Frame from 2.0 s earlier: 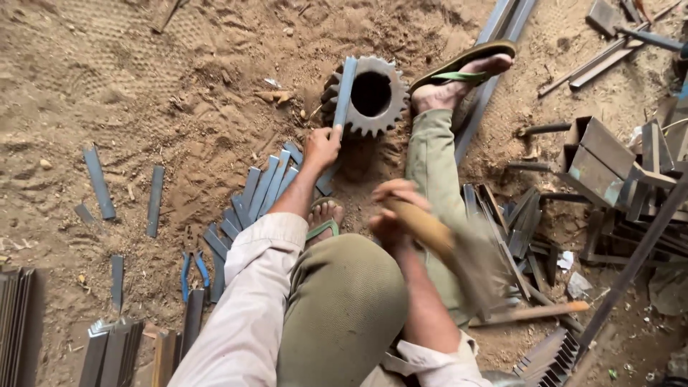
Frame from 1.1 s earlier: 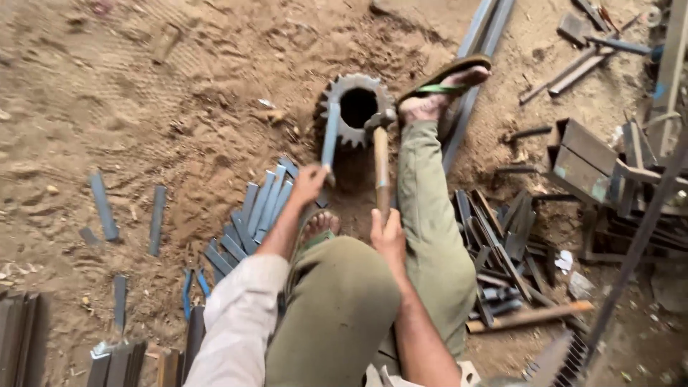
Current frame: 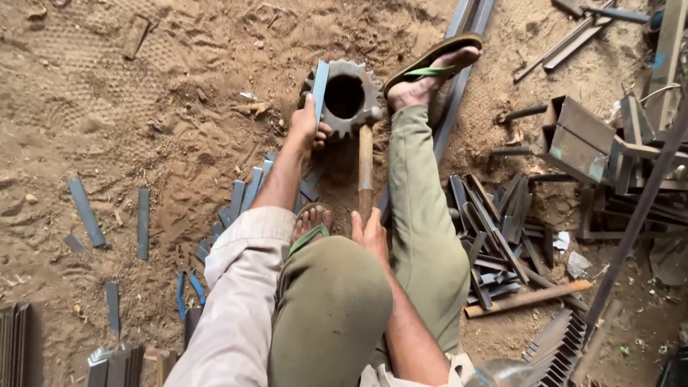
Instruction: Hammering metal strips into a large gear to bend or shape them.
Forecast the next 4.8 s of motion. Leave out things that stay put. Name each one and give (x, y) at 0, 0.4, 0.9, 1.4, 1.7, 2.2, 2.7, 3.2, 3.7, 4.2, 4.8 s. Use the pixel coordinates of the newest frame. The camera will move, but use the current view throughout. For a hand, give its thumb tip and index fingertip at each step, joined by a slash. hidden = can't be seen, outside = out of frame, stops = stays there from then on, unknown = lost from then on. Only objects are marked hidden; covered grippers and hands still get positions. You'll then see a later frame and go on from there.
wooden-handled hammer: (365, 164) (367, 164) (364, 170) (436, 210) (354, 130) (349, 132) (374, 153) (371, 156) (378, 158) (375, 164) (370, 164)
flat blue-grey metal strip: (318, 95) (324, 100) (326, 98) (320, 104) (321, 108) (318, 123) hidden hidden hidden hidden hidden
flat blue-grey metal strip: (143, 224) (143, 224) (143, 224) (143, 224) (143, 224) (143, 224) (143, 224) (143, 224) (140, 243) (318, 110) (333, 92)
left hand: (309, 96)/(323, 116) (323, 121)/(327, 117) (322, 110)/(329, 113) (317, 125)/(319, 142) (319, 132)/(320, 150) (315, 144)/(317, 163) (253, 235)/(236, 238) (142, 247)/(132, 246) (158, 252)/(164, 248) (320, 138)/(320, 135) (330, 98)/(337, 102)
right hand: (355, 214)/(367, 211) (356, 213)/(366, 213) (353, 218)/(357, 223) (369, 232)/(367, 224) (348, 191)/(357, 199) (348, 183)/(359, 173) (372, 197)/(387, 181) (369, 200)/(385, 185) (369, 199)/(379, 188) (369, 206)/(386, 190) (361, 208)/(376, 194)

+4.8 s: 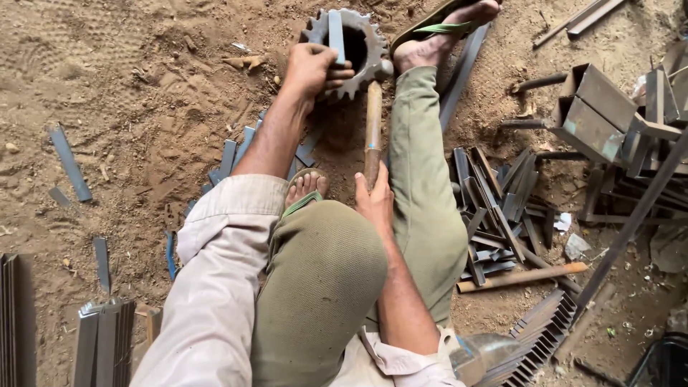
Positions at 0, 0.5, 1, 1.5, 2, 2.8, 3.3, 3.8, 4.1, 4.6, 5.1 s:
wooden-handled hammer: (373, 126) (427, 157) (487, 61) (368, 114) (393, 106) (365, 116) (368, 111) (395, 89) (394, 98) (365, 120) (368, 117)
flat blue-grey metal strip: (337, 39) (312, 56) (314, 70) (313, 73) (314, 79) (320, 65) (316, 20) (311, 67) (307, 75) (315, 42) (329, 20)
left hand: (334, 48)/(341, 54) (314, 90)/(315, 112) (316, 101)/(313, 119) (314, 103)/(309, 120) (311, 96)/(303, 123) (315, 92)/(318, 98) (316, 62)/(326, 68) (308, 90)/(309, 115) (307, 98)/(304, 120) (316, 78)/(318, 91) (331, 29)/(338, 45)
right hand: (360, 172)/(377, 159) (361, 190)/(360, 183) (373, 139)/(378, 128) (361, 163)/(369, 173) (368, 154)/(376, 156) (349, 156)/(362, 157) (351, 154)/(362, 156) (378, 148)/(372, 147) (355, 141)/(356, 146) (351, 159)/(360, 169) (354, 159)/(362, 166)

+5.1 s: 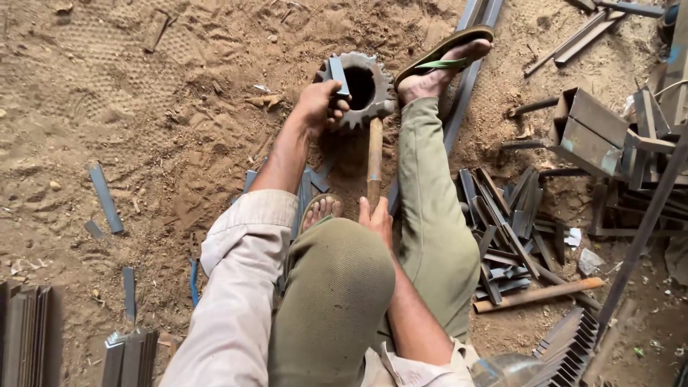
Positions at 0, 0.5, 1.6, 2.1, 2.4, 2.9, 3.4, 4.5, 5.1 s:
wooden-handled hammer: (375, 158) (399, 161) (362, 146) (378, 155) (378, 161) (462, 191) (381, 149) (382, 155) (380, 160)
flat blue-grey metal strip: (338, 78) (330, 90) (320, 105) (339, 87) (346, 87) (348, 92) (349, 92) (331, 99) (331, 88)
left hand: (338, 82)/(345, 96) (328, 114)/(321, 126) (326, 142)/(305, 139) (341, 93)/(347, 120) (358, 105)/(347, 121) (343, 125)/(335, 134) (348, 121)/(329, 129) (325, 128)/(328, 139) (330, 106)/(334, 116)
right hand: (363, 198)/(371, 203) (370, 205)/(373, 208) (359, 186)/(373, 174) (369, 191)/(377, 191) (363, 196)/(373, 204) (392, 178)/(400, 174) (370, 187)/(385, 186) (370, 192)/(379, 197) (366, 200)/(375, 204)

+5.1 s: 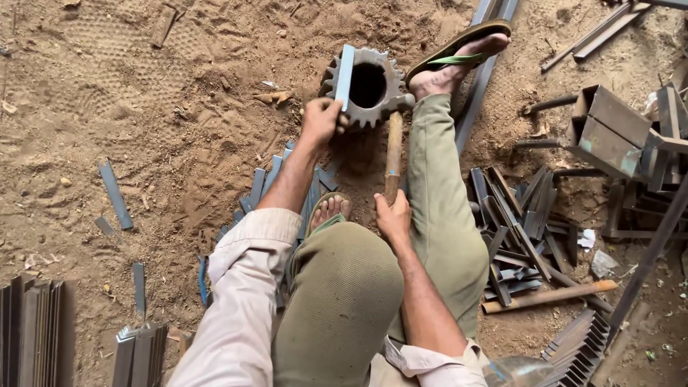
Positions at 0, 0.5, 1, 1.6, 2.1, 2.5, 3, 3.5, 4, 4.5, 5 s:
wooden-handled hammer: (393, 153) (394, 147) (382, 100) (393, 150) (391, 149) (391, 145) (406, 136) (397, 141) (396, 135) (381, 146) (380, 144)
flat blue-grey metal strip: (344, 78) (337, 89) (332, 103) (340, 82) (365, 82) (305, 149) hidden hidden hidden hidden hidden
flat blue-grey metal strip: (115, 196) (115, 196) (115, 196) (115, 196) (115, 196) (115, 196) (115, 196) (102, 177) (128, 173) (279, 102) (345, 72)
left hand: (343, 97)/(347, 107) (335, 114)/(332, 131) (329, 128)/(325, 142) (330, 110)/(325, 122) (359, 92)/(366, 112) (301, 185)/(298, 189) (135, 207)/(117, 208) (136, 213)/(127, 219) (141, 178)/(148, 184) (289, 141)/(286, 139) (344, 82)/(346, 90)
right hand: (378, 193)/(387, 198) (364, 182)/(374, 182) (361, 154)/(377, 143) (380, 186)/(393, 185) (379, 190)/(391, 189) (366, 194)/(381, 182) (392, 180)/(407, 179) (381, 182)/(394, 178) (380, 176)/(396, 172) (364, 189)/(379, 189) (359, 188)/(373, 188)

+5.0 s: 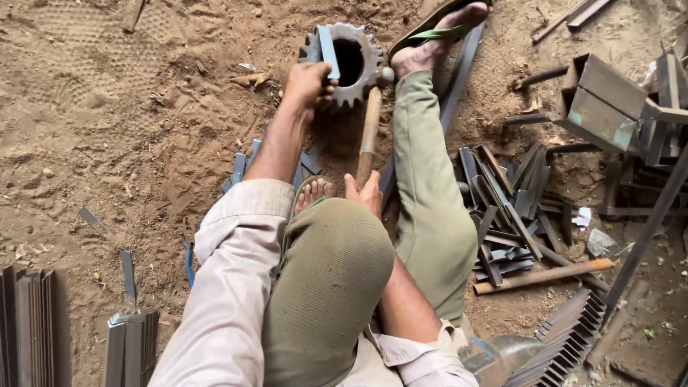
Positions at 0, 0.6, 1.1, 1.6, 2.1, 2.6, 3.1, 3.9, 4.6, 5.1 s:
wooden-handled hammer: (369, 129) (372, 136) (355, 122) (347, 86) (377, 150) (360, 174) stops
flat blue-grey metal strip: (328, 53) (318, 59) (307, 85) (309, 99) (311, 82) (304, 26) (320, 77) (320, 74) (319, 71) (315, 80)
left hand: (330, 64)/(332, 73) (318, 86)/(318, 92) (314, 111)/(313, 130) (313, 125)/(311, 144) (322, 113)/(321, 110) (307, 73)/(321, 81) (302, 108)/(300, 114) (357, 51)/(357, 58) (304, 97)/(314, 86) (300, 112)/(302, 104)
right hand: (348, 175)/(363, 175) (351, 177)/(361, 183) (336, 161)/(350, 155) (338, 146)/(355, 133) (361, 194)/(378, 188) (355, 206)/(370, 204) (358, 209)/(371, 203) (356, 212)/(372, 206) (351, 214)/(367, 206) (352, 217)/(368, 206)

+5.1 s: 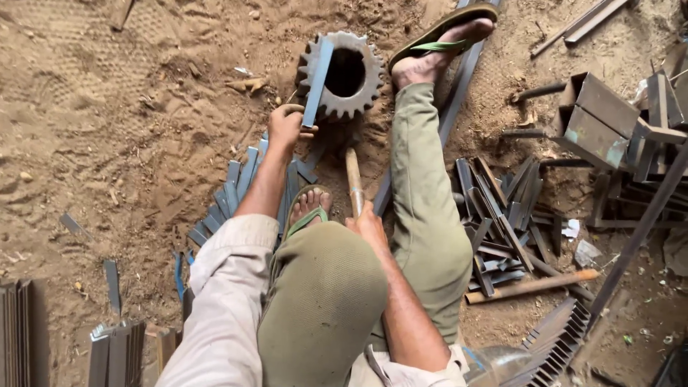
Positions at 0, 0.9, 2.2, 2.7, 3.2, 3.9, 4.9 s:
wooden-handled hammer: (355, 181) (344, 117) (380, 125) (383, 128) (381, 130) (391, 119) (385, 134)
flat blue-grey metal strip: (317, 83) (326, 71) (324, 76) (340, 43) (315, 99) hidden hidden
flat blue-grey metal strip: (113, 286) (113, 286) (113, 286) (113, 286) (113, 286) (117, 255) (247, 134)
left hand: (300, 113)/(302, 105) (324, 98)/(321, 113) (322, 112)/(317, 124) (338, 46)/(348, 64) (309, 129)/(310, 139) (142, 232)/(118, 231) (247, 168)/(246, 165)
right hand: (348, 218)/(364, 209) (347, 156)/(360, 159) (371, 167)/(390, 153) (372, 168)/(389, 155) (368, 172)/(381, 166) (324, 195)/(334, 177) (369, 171)/(382, 172)

